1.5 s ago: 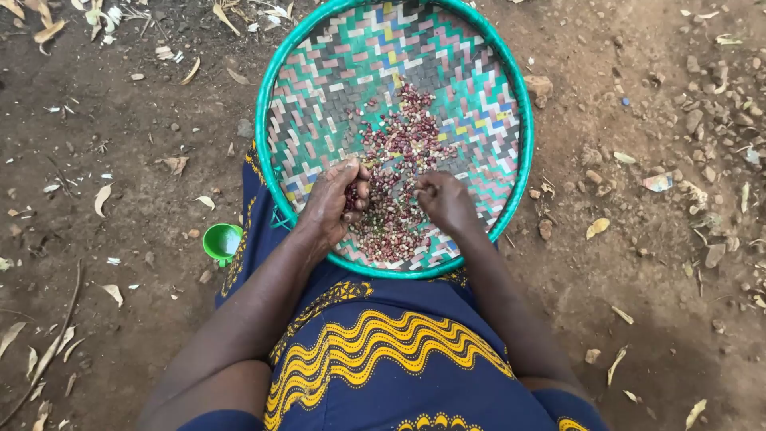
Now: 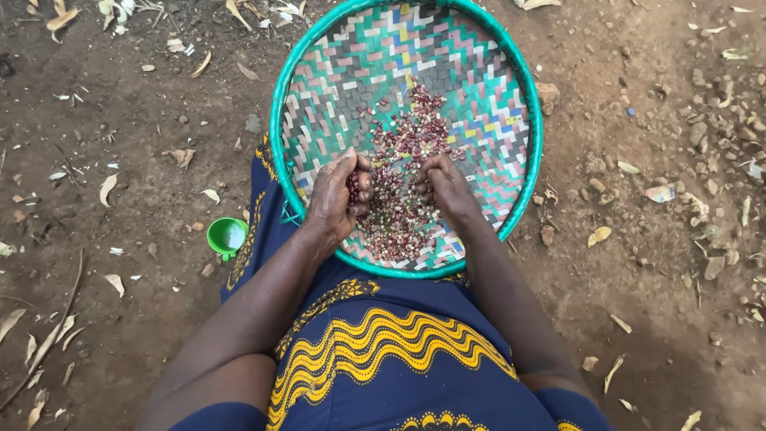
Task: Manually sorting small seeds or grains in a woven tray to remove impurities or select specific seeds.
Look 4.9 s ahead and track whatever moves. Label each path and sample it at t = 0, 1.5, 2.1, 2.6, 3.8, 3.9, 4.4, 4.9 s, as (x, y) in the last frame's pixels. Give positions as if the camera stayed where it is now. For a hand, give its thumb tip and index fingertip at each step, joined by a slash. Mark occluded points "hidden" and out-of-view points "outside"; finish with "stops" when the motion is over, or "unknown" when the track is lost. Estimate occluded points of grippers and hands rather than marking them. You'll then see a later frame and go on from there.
handful of dark red beans: (354, 187) (344, 184) (346, 182) (346, 183) (338, 177) (342, 180) (365, 196) (352, 187)
left hand: (347, 150)/(364, 164) (329, 147)/(353, 159) (331, 145)/(354, 159) (332, 145)/(355, 161) (321, 140)/(347, 154) (330, 143)/(351, 156) (370, 161)/(388, 170) (349, 151)/(361, 165)
right hand: (429, 173)/(422, 172) (400, 203)/(395, 194) (406, 190)/(404, 181) (399, 201)/(399, 194) (389, 211)/(391, 203) (399, 195)/(397, 195) (393, 183)/(367, 171) (412, 211)/(406, 203)

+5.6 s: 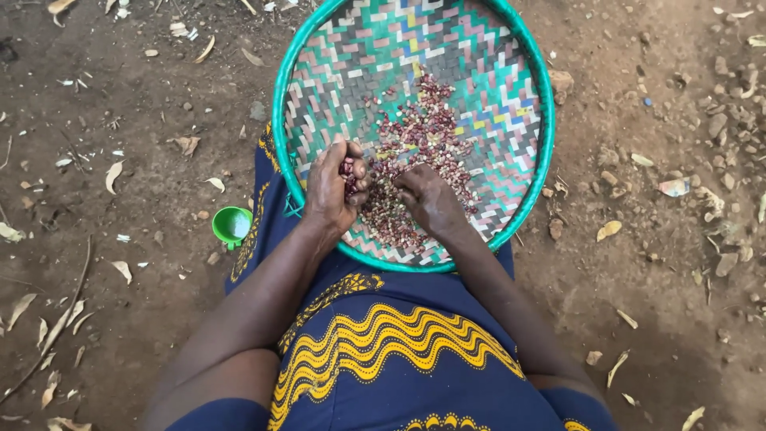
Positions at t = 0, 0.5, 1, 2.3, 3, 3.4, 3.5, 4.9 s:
right hand: (406, 196)/(396, 189) (426, 199)/(429, 195) (424, 199)/(419, 195) (412, 181)/(412, 174) (397, 187)/(398, 181) (420, 186)/(416, 178) (409, 206)/(402, 197) (392, 216)/(389, 206)

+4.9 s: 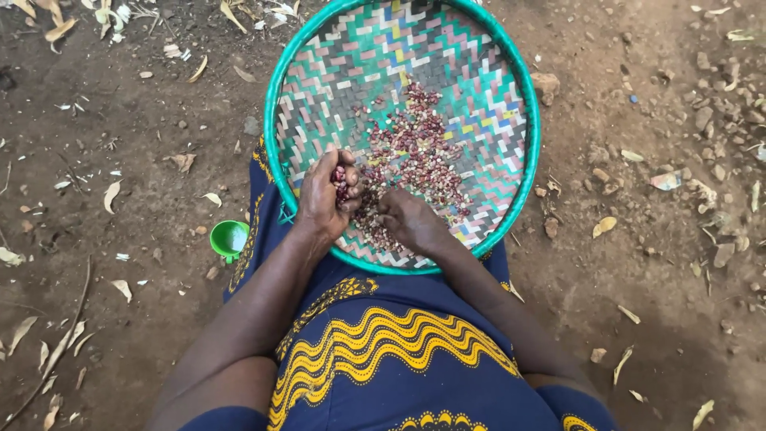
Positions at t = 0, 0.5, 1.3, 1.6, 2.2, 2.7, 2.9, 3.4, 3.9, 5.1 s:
handful of dark red beans: (340, 183) (340, 184) (340, 182) (340, 183) (363, 197) (339, 186) stops
pile of mixed red and pale seeds: (410, 170) (410, 170) (410, 170) (410, 170) (410, 170) (393, 182) (412, 186) (372, 194) stops
left hand: (328, 147)/(348, 159) (329, 147)/(349, 159) (327, 145)/(348, 158) (328, 145)/(349, 159) (358, 159)/(373, 177) (327, 147)/(347, 160) stops
right hand: (385, 220)/(382, 210) (434, 182)/(432, 177) (432, 176)/(428, 173) (422, 189)/(421, 185) (404, 185)/(377, 172) (376, 172)/(406, 132) (349, 222)/(349, 174) (428, 208)/(423, 199) (404, 180)/(405, 175) (410, 165)/(408, 159)

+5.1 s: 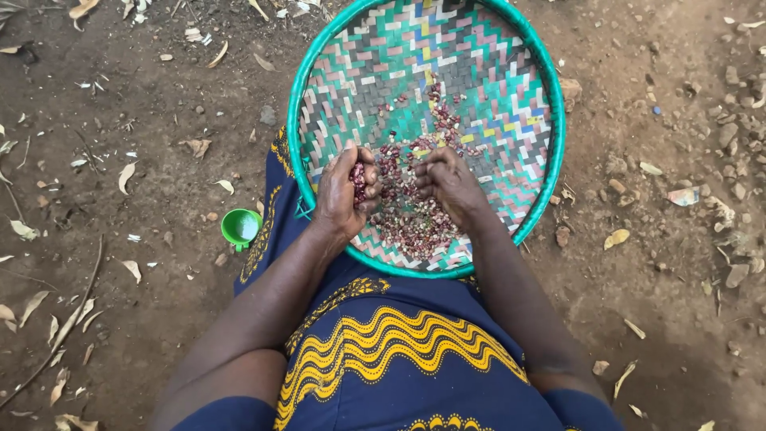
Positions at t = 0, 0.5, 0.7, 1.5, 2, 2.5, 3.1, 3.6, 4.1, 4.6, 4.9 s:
handful of dark red beans: (358, 182) (356, 183) (357, 183) (357, 182) (344, 175) (350, 180) (375, 199) (362, 184) stops
pile of mixed red and pale seeds: (409, 199) (409, 199) (409, 199) (409, 199) (409, 199) (409, 199) (409, 199) (436, 190) (413, 200) stops
left hand: (345, 143)/(367, 159) (345, 144)/(366, 159) (345, 145)/(366, 160) (343, 144)/(365, 159) (326, 136)/(349, 148) (334, 141)/(358, 153) (374, 159)/(393, 169) (357, 148)/(373, 163) stops
right hand: (428, 166)/(426, 160) (407, 198)/(408, 191) (404, 197)/(410, 192) (412, 176)/(408, 174) (409, 211)/(405, 204) (400, 211)/(398, 203) (394, 193)/(376, 175) (375, 257)/(372, 219) (453, 184)/(451, 177) (435, 184)/(437, 182) (446, 178)/(448, 174)

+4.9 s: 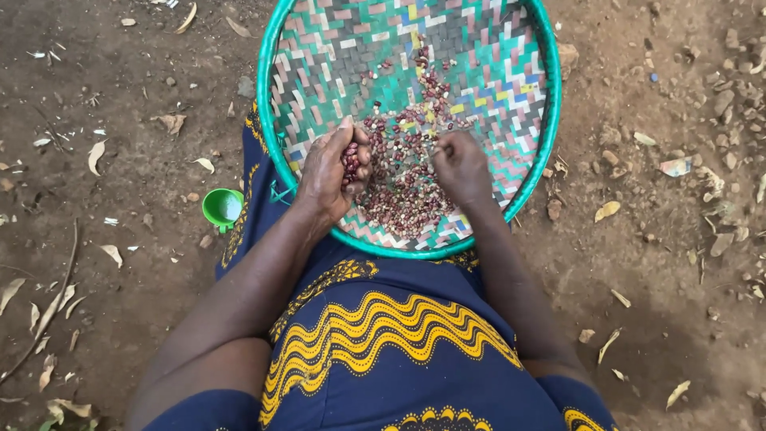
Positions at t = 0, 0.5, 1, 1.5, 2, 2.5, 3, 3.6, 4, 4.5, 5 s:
right hand: (439, 153)/(441, 148) (435, 181)/(430, 170) (428, 187)/(428, 183) (433, 178)/(425, 169) (421, 183)/(416, 177) (453, 157)/(453, 153) (415, 190)/(408, 178) (433, 170)/(433, 162) (445, 153)/(443, 158) (414, 185)/(417, 180) (412, 183)/(406, 173)

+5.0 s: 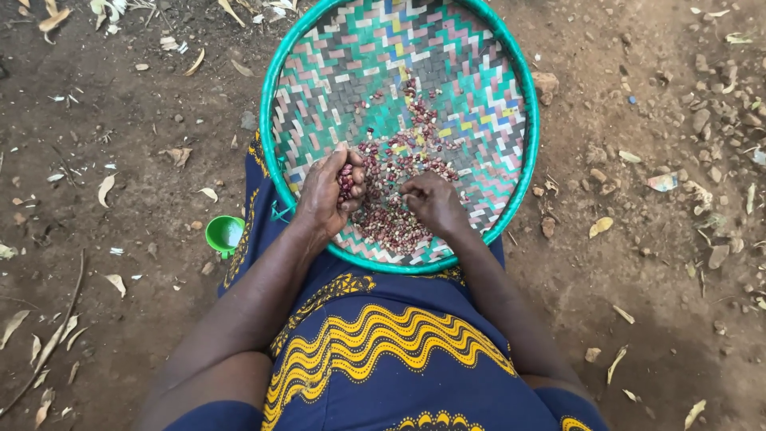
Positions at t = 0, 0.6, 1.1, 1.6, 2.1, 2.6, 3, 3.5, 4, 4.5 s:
handful of dark red beans: (346, 182) (348, 183) (387, 190) (424, 196) (545, 234) (495, 231) hidden hidden hidden hidden
pile of mixed red and pale seeds: (395, 194) (395, 194) (395, 194) (395, 194) (395, 194) (395, 194) (395, 194) (424, 184) (409, 169) (409, 169)
left hand: (338, 144)/(355, 160) (340, 145)/(358, 161) (413, 158)/(425, 172) (395, 158)/(422, 130) (409, 161)/(415, 157) (402, 136)/(410, 136) (392, 154)/(388, 138) (372, 150)/(369, 134) (359, 146)/(359, 134) (367, 148)/(371, 141)
right hand: (409, 203)/(402, 193) (422, 185)/(422, 180) (420, 176)/(408, 171) (450, 170)/(424, 155) (569, 224)/(562, 207) (511, 224)/(502, 219) (546, 220)/(551, 217) (408, 251)/(398, 241) (450, 175)/(447, 159) (425, 172)/(424, 166)

